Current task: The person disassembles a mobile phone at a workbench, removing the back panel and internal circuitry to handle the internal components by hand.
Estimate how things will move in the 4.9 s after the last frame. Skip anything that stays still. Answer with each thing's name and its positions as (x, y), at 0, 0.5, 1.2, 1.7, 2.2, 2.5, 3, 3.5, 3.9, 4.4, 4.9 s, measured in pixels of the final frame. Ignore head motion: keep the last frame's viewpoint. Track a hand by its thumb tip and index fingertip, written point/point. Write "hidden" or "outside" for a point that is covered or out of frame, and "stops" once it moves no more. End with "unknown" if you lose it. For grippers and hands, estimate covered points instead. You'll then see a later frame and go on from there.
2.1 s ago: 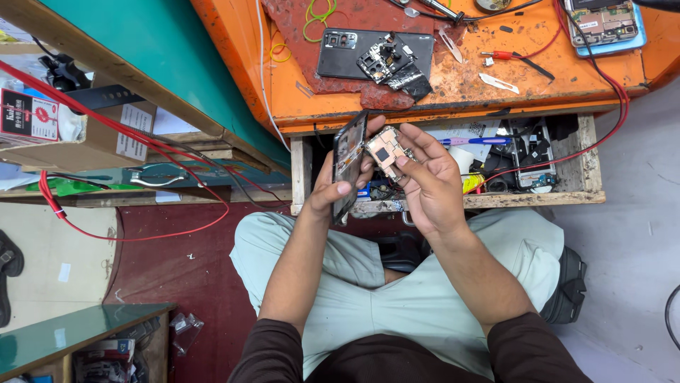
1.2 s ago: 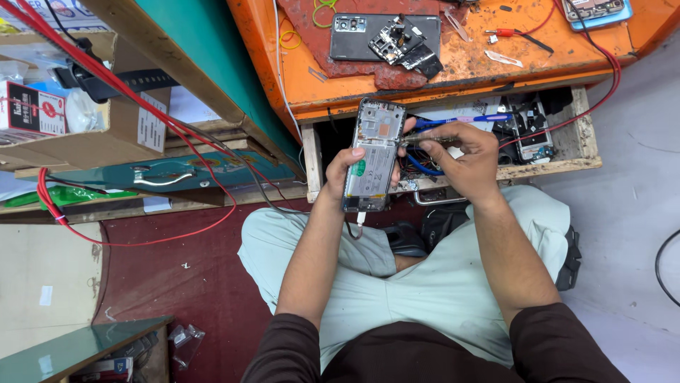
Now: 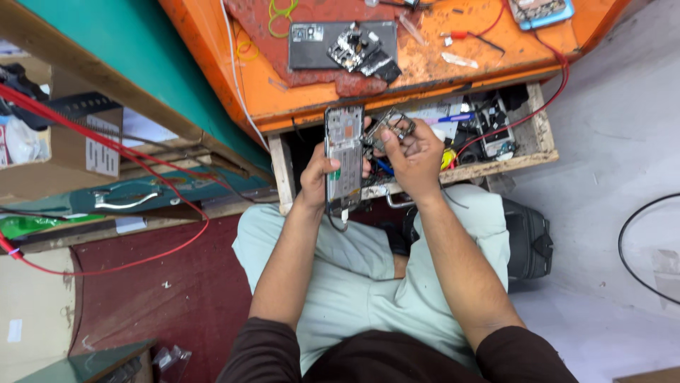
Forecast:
phone motherboard with copper shields: (388, 129) (399, 127) (419, 118) (428, 108) outside outside outside outside stops
opened phone body with silver battery: (344, 157) (347, 162) (366, 165) (381, 149) (371, 134) stops
left hand: (334, 162)/(362, 125) (339, 168)/(366, 130) (369, 150)/(370, 138) (382, 139)/(394, 114) outside (364, 7)/outside (365, 22)/outside (367, 29)/outside stops
right hand: (387, 132)/(391, 124) (397, 130)/(401, 122) (431, 120)/(424, 111) (433, 121)/(444, 112) outside outside (385, 18)/outside (386, 20)/outside (384, 24)/outside stops

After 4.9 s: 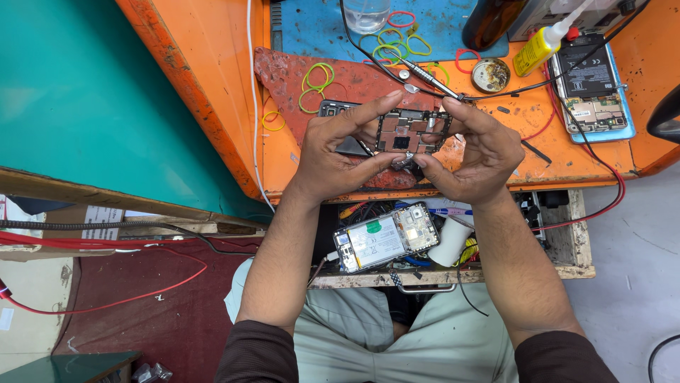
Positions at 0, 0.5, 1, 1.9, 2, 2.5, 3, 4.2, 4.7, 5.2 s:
left hand: (400, 159)/(395, 92) (400, 167)/(394, 97) (400, 172)/(394, 105) (398, 162)/(395, 100) (399, 162)/(394, 97) (393, 149)/(391, 91) (381, 142)/(389, 92) (368, 155)/(383, 95) (372, 158)/(384, 101) (390, 161)/(379, 121)
right hand: (420, 152)/(451, 100) (419, 158)/(446, 105) (420, 165)/(440, 113) (418, 154)/(446, 106) (419, 154)/(446, 105) (415, 152)/(444, 105) (415, 151)/(443, 103) (411, 149)/(431, 100) (411, 150)/(427, 99) (421, 135)/(427, 118)

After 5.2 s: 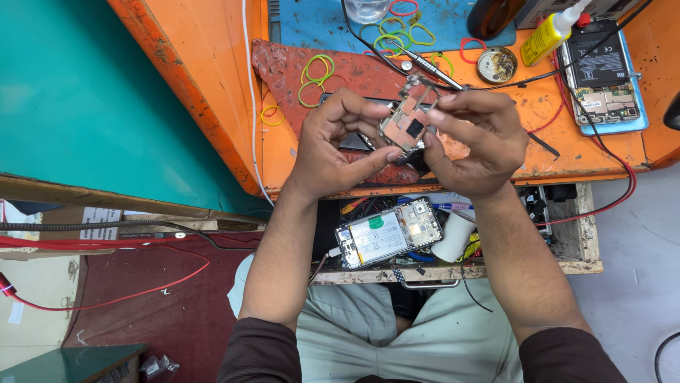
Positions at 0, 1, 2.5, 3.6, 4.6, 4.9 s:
left hand: (393, 156)/(381, 114) (391, 134)/(386, 119) (380, 124)/(377, 87) (363, 106)/(362, 89) stops
right hand: (425, 129)/(431, 111) (426, 124)/(437, 114) (449, 110)/(462, 97) (425, 132)/(441, 89) stops

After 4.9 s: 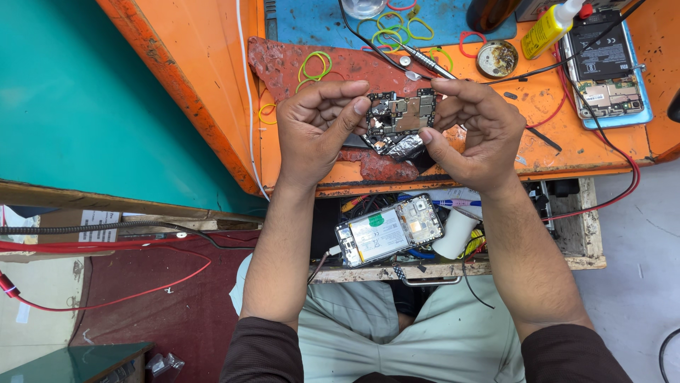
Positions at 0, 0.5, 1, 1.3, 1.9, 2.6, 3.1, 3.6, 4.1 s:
left hand: (360, 104)/(361, 88) (359, 104)/(359, 88) (359, 105)/(359, 86) (359, 104)/(357, 86) (358, 105)/(357, 88) (377, 132)/(362, 85) (380, 133)/(368, 83) (371, 123)/(365, 85) (373, 122)/(365, 86)
right hand: (425, 129)/(439, 85) (424, 128)/(443, 86) (424, 130)/(439, 88) (428, 129)/(439, 87) (434, 117)/(435, 86) (444, 107)/(454, 90) (442, 108)/(452, 88) (436, 110)/(445, 81) (437, 115)/(443, 83)

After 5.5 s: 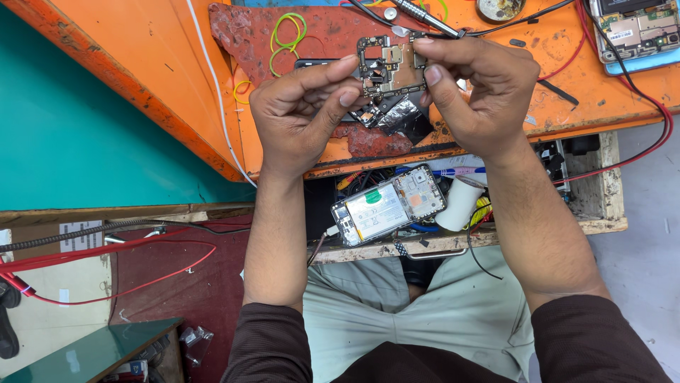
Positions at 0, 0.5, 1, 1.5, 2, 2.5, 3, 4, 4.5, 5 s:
phone motherboard with copper shields: (393, 65) (399, 67) (403, 66) (407, 64) (402, 70) (406, 79) (392, 74) (380, 88) stops
left hand: (351, 92)/(347, 63) (370, 108)/(349, 42) (377, 113)/(369, 66) (379, 117)/(373, 81) (378, 113)/(371, 92) (363, 92)/(362, 73) (357, 86)/(352, 52) (376, 102)/(352, 34) (373, 101)/(354, 44) (374, 100)/(357, 46)
right hand: (433, 64)/(425, 49) (443, 57)/(438, 45) (436, 68)/(458, 18) (427, 83)/(443, 30) (418, 85)/(438, 32) (419, 84)/(433, 52) (418, 79)/(431, 87) (405, 87)/(418, 93) (441, 60)/(448, 38) (432, 68)/(440, 47)

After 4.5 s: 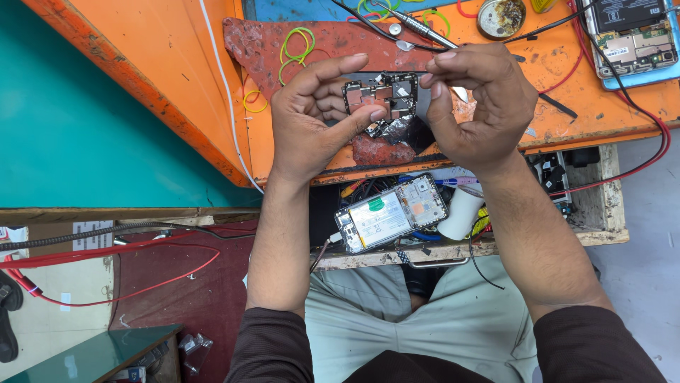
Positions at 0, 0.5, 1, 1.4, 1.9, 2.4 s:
phone motherboard with copper shields: (380, 98) (383, 98) (381, 98) (381, 91) (376, 94) (403, 62)
left hand: (377, 112)/(360, 59) (378, 112)/(363, 61) (378, 113)/(363, 62) (365, 103)/(343, 49) (360, 96)/(347, 55) (332, 90)/(324, 63)
right hand: (442, 76)/(449, 56) (433, 82)/(441, 64) (412, 98)/(418, 70) (413, 100)/(420, 75) (415, 98)/(425, 81) (435, 61)/(431, 49)

